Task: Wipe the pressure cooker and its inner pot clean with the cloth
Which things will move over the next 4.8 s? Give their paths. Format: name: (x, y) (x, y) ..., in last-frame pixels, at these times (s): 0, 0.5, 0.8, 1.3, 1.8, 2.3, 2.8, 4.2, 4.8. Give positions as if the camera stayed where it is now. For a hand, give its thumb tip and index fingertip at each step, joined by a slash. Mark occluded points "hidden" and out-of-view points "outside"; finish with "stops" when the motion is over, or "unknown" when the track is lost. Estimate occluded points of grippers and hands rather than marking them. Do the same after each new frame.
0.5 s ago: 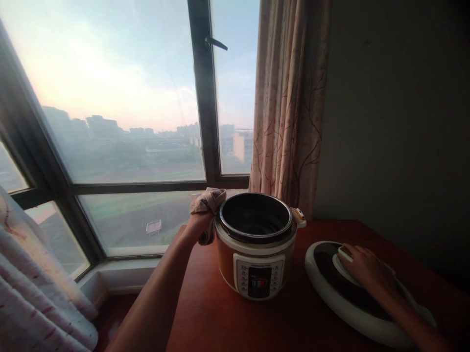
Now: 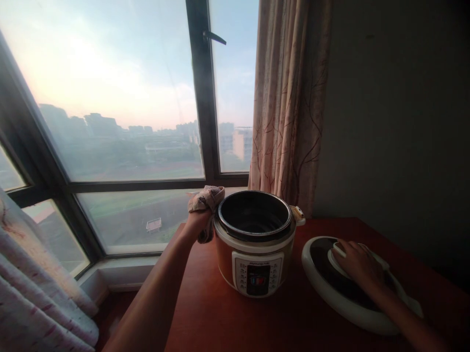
orange and white pressure cooker body: (255, 252) (255, 252) (255, 252) (254, 252) (255, 232) (254, 229) (260, 224) stops
black inner pot: (254, 215) (254, 215) (254, 215) (255, 211) (256, 198) (256, 196) (255, 191) (271, 311) (265, 308)
striped beige cloth: hidden (205, 203) (219, 200) (227, 201) (233, 189) (234, 187) (230, 181) (214, 301) (210, 289)
right hand: (335, 249)/(337, 243) (324, 232)/(320, 230) (293, 211)/(291, 211) (283, 211)/(283, 211) (276, 198)/(280, 196) (276, 194)/(279, 192) (274, 181)/(275, 181) (315, 307)/(309, 280) (311, 295)/(308, 275)

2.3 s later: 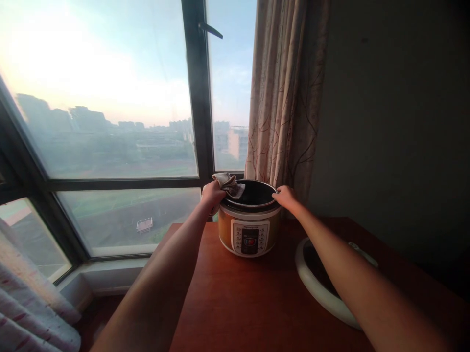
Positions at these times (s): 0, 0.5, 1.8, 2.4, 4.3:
black inner pot: (250, 195) (250, 190) (265, 312) (259, 309) (259, 296)
striped beige cloth: (228, 186) (225, 179) (206, 305) (202, 292) outside
left hand: (226, 192)/(225, 187) (227, 184)/(226, 175) (211, 325)/(205, 295) (211, 309)/(211, 282) unknown
right hand: (271, 193)/(274, 191) (269, 179)/(271, 180) (309, 307)/(303, 279) (306, 294)/(303, 274) outside/(289, 318)

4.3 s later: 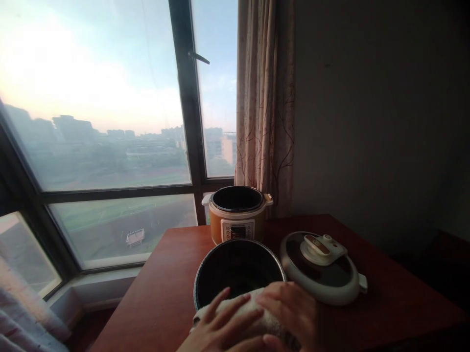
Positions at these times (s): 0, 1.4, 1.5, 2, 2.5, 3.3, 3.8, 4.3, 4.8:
black inner pot: (239, 277) (243, 282) (242, 281) (245, 282) (244, 288) (236, 285) (242, 299) (242, 293) (238, 287)
striped beige cloth: (248, 315) (253, 319) (251, 319) (248, 327) (261, 327) (253, 329) (265, 333) (261, 327) (252, 326)
right hand: (272, 319)/(261, 289) (266, 316)/(256, 319) (266, 316)/(251, 315) outside/(220, 314) outside/(264, 338) (228, 338)/(231, 335) outside (245, 336)/(253, 347) (233, 329)/(236, 340)

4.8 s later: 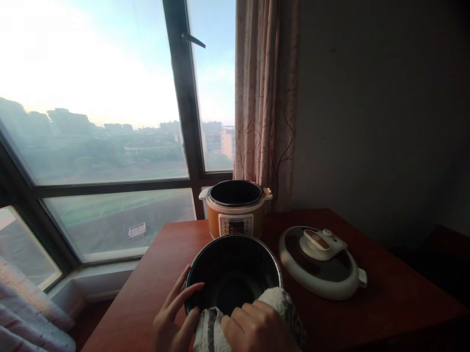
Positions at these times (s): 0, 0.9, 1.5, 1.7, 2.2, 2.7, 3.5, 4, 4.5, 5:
striped beige cloth: (248, 322) (255, 314) (256, 316) (263, 311) (259, 314) (258, 314) (254, 317) (254, 316) (263, 310) (257, 316)
left hand: (197, 302)/(201, 288) (195, 292)/(200, 282) (197, 296)/(201, 295) (200, 283)/(203, 283) (200, 290)/(201, 277) (201, 294)/(204, 286) (196, 288)/(200, 278) (200, 296)/(205, 280) (201, 266)/(207, 260) (209, 306)/(211, 287)
right hand: (229, 325)/(231, 336) (238, 324)/(248, 332) (243, 335)/(251, 333) (250, 338)/(257, 336) (246, 319)/(252, 332) (243, 327)/(247, 329) (242, 317)/(242, 330) (242, 321)/(247, 334) (253, 326)/(262, 329) (248, 312)/(238, 324)

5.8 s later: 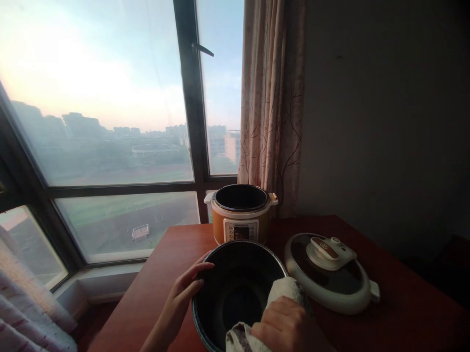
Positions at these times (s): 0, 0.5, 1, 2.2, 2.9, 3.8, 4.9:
striped beige cloth: (268, 316) (266, 322) hidden (264, 325) (268, 316) (262, 320) hidden
left hand: (204, 277)/(212, 268) (212, 313)/(213, 286) (201, 290)/(213, 274) (208, 309)/(215, 294) (204, 273)/(209, 270) (205, 302)/(211, 289) (205, 307)/(207, 285)
right hand: (258, 332)/(255, 337) (258, 319)/(247, 334) unknown

